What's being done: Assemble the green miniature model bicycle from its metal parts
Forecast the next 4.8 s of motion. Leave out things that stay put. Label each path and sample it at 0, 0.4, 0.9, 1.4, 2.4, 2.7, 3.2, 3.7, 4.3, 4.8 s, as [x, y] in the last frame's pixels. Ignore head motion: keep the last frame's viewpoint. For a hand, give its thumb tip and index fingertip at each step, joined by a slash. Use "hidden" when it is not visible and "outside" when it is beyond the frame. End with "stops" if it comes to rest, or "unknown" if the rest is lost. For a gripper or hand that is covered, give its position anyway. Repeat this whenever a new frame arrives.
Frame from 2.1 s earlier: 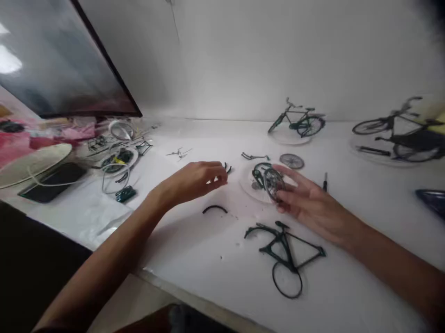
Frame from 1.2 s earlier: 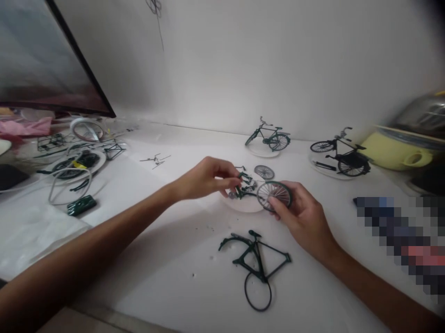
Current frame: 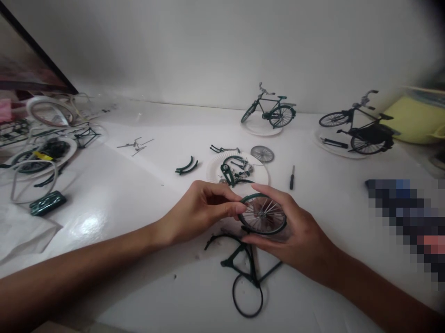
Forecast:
spoked model wheel with green rim: [263, 214] [264, 215] [266, 218] [266, 219] [269, 223] [270, 223] [288, 181] [290, 183] [285, 179] [283, 180]
curved green rim segment: [241, 205] [243, 209] [243, 213] [242, 215] [246, 221] [246, 221] hidden hidden hidden hidden
curved green rim segment: [190, 169] [190, 169] [190, 169] [190, 169] [190, 169] [190, 169] [192, 167] [194, 166] [197, 177] [199, 180]
short green mudguard piece: [187, 166] [187, 166] [187, 166] [187, 166] [187, 166] [187, 166] hidden hidden [198, 159] hidden
left hand: [249, 208]/[247, 213] [250, 211]/[248, 216] [252, 213]/[250, 216] [250, 212]/[249, 216] [263, 229]/[252, 223] [264, 230]/[250, 224] [203, 166]/[205, 157] [190, 169]/[198, 165] [193, 161]/[201, 158] [191, 173]/[202, 175]
right hand: [245, 235]/[250, 186] [246, 236]/[249, 188] [245, 238]/[250, 189] [245, 239]/[252, 192] [249, 230]/[252, 197] [250, 228]/[252, 195] [271, 185]/[280, 169] [283, 178]/[282, 169] [280, 180]/[286, 162] [264, 194]/[253, 186]

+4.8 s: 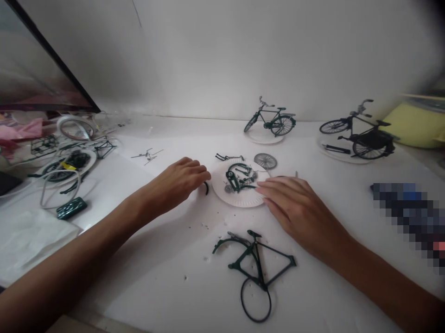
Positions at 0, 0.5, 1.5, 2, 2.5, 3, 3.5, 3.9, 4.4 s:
silver spoked model wheel: [265, 161] [265, 161] [266, 155] [256, 203] [259, 212] [258, 215] [257, 217] stops
curved green rim segment: [207, 186] [208, 181] [207, 176] [241, 189] [247, 197] [245, 200] [244, 201] stops
curved green rim segment: [253, 187] [277, 174] [280, 166] [282, 162] stops
left hand: [199, 179]/[210, 182] [206, 178]/[211, 180] [205, 176]/[209, 179] [244, 200]/[239, 203] [249, 209]/[246, 210] [248, 211]/[246, 211] [248, 213]/[244, 213] [247, 211]/[244, 212] [249, 214]/[244, 212]
right hand: [269, 199]/[258, 191] [294, 174]/[281, 168] [271, 160]/[272, 164] [260, 212]/[262, 224] [263, 218]/[253, 196] [262, 220]/[250, 192] [263, 222]/[250, 189] [264, 224]/[250, 193] [263, 225]/[251, 199]

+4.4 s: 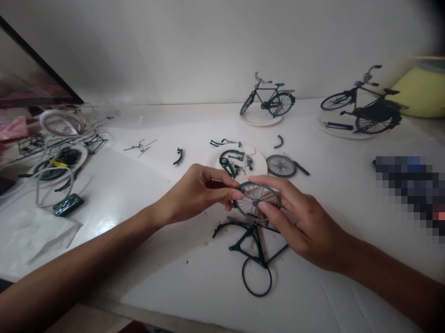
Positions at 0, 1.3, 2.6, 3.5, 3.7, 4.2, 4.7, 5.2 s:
silver spoked model wheel: [256, 203] [262, 198] [241, 164] [232, 190] [235, 195] [240, 202] [241, 204] [244, 205]
curved green rim segment: [280, 142] [280, 142] [280, 142] [266, 195] [264, 201] [265, 197] [261, 200] [264, 204]
left hand: [247, 197]/[241, 196] [240, 198]/[247, 196] [231, 173]/[226, 178] [221, 186]/[220, 189] [226, 191]/[224, 195] [232, 198]/[228, 201] [233, 199]/[229, 203] [235, 200]/[230, 206]
right hand: [261, 207]/[248, 182] [251, 226]/[252, 173] [284, 165]/[274, 151] [268, 198]/[261, 189] [264, 203]/[261, 194] [265, 197]/[263, 190] [263, 203]/[260, 199] [265, 204]/[264, 204]

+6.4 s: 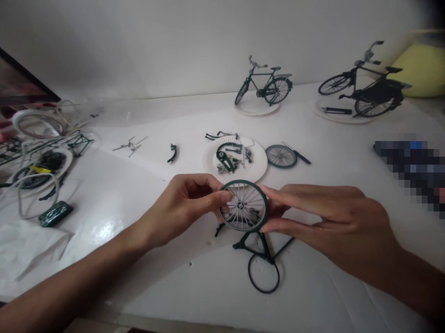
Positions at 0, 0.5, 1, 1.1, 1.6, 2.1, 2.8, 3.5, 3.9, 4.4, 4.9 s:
silver spoked model wheel: [243, 205] [185, 136] [186, 138] [189, 140] [211, 155] [221, 169] [221, 173] [223, 170] [224, 172] [224, 172] [231, 175]
curved green rim segment: [227, 143] [227, 143] [220, 145] [219, 145] [240, 160] [239, 169] [239, 173] [240, 172] [241, 178] [241, 179] hidden
left hand: [234, 193]/[230, 203] [183, 144]/[181, 145] [183, 145]/[179, 140] [186, 147]/[182, 143] [208, 162]/[204, 171] [223, 178]/[222, 181] [223, 182]/[219, 185] [225, 180]/[223, 183] [227, 182]/[220, 189] [227, 181]/[222, 187] [233, 189]/[225, 192]
right hand: [263, 223]/[255, 195] [269, 172]/[260, 167] [221, 144]/[218, 149] [222, 143]/[218, 148] [235, 161]/[238, 161] [236, 171]/[237, 175] [233, 181]/[234, 181] [229, 192]/[226, 182] [229, 195]/[233, 191] [227, 192]/[235, 175] [227, 197]/[215, 155]

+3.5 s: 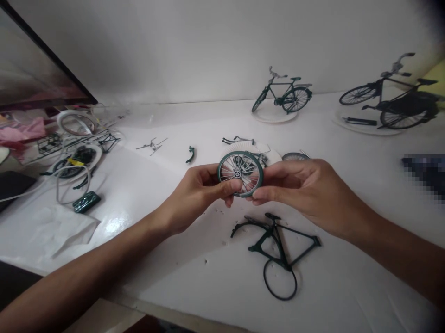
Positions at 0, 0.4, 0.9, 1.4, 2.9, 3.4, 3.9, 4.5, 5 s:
spoked model wheel with green rim: [296, 157] [296, 157] [296, 157] [296, 157] [299, 164] [310, 164] [307, 163] stops
silver spoked model wheel: [240, 174] [241, 176] [241, 176] [248, 179] [205, 185] stops
left hand: [247, 183]/[244, 186] [249, 185]/[240, 191] [249, 184]/[243, 190] [255, 192]/[246, 195] [208, 166]/[212, 166] [207, 163]/[213, 162] [241, 159]/[244, 161] [243, 155]/[247, 157] [242, 162]/[244, 160]
right hand: [251, 195]/[248, 185] [250, 198]/[254, 194] [248, 195]/[256, 179] [247, 199]/[241, 158] [307, 171]/[285, 154] [303, 167]/[294, 158] [302, 168]/[295, 158] [302, 168]/[294, 159] [296, 169]/[292, 162]

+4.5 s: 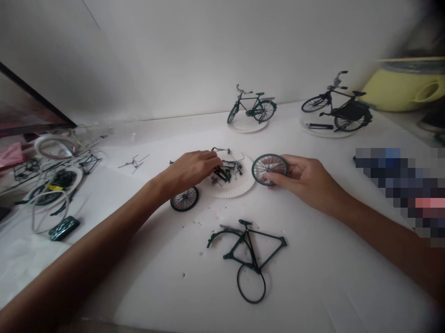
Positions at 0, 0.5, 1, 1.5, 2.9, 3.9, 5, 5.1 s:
spoked model wheel with green rim: [270, 169] [268, 171] [268, 172] [266, 173] [272, 184] [238, 213] stops
left hand: [217, 166]/[222, 167] [216, 172]/[219, 170] [214, 170]/[214, 173] [215, 172]/[219, 171] [215, 200]/[230, 197] [234, 216]/[239, 212] [234, 214]/[240, 195] [231, 214]/[242, 193]
right hand: [264, 175]/[260, 166] [260, 177]/[259, 169] [261, 178]/[259, 171] [260, 180]/[258, 173] [268, 182]/[267, 188] [241, 209]/[236, 209] [241, 205]/[231, 198] [242, 204]/[231, 197]

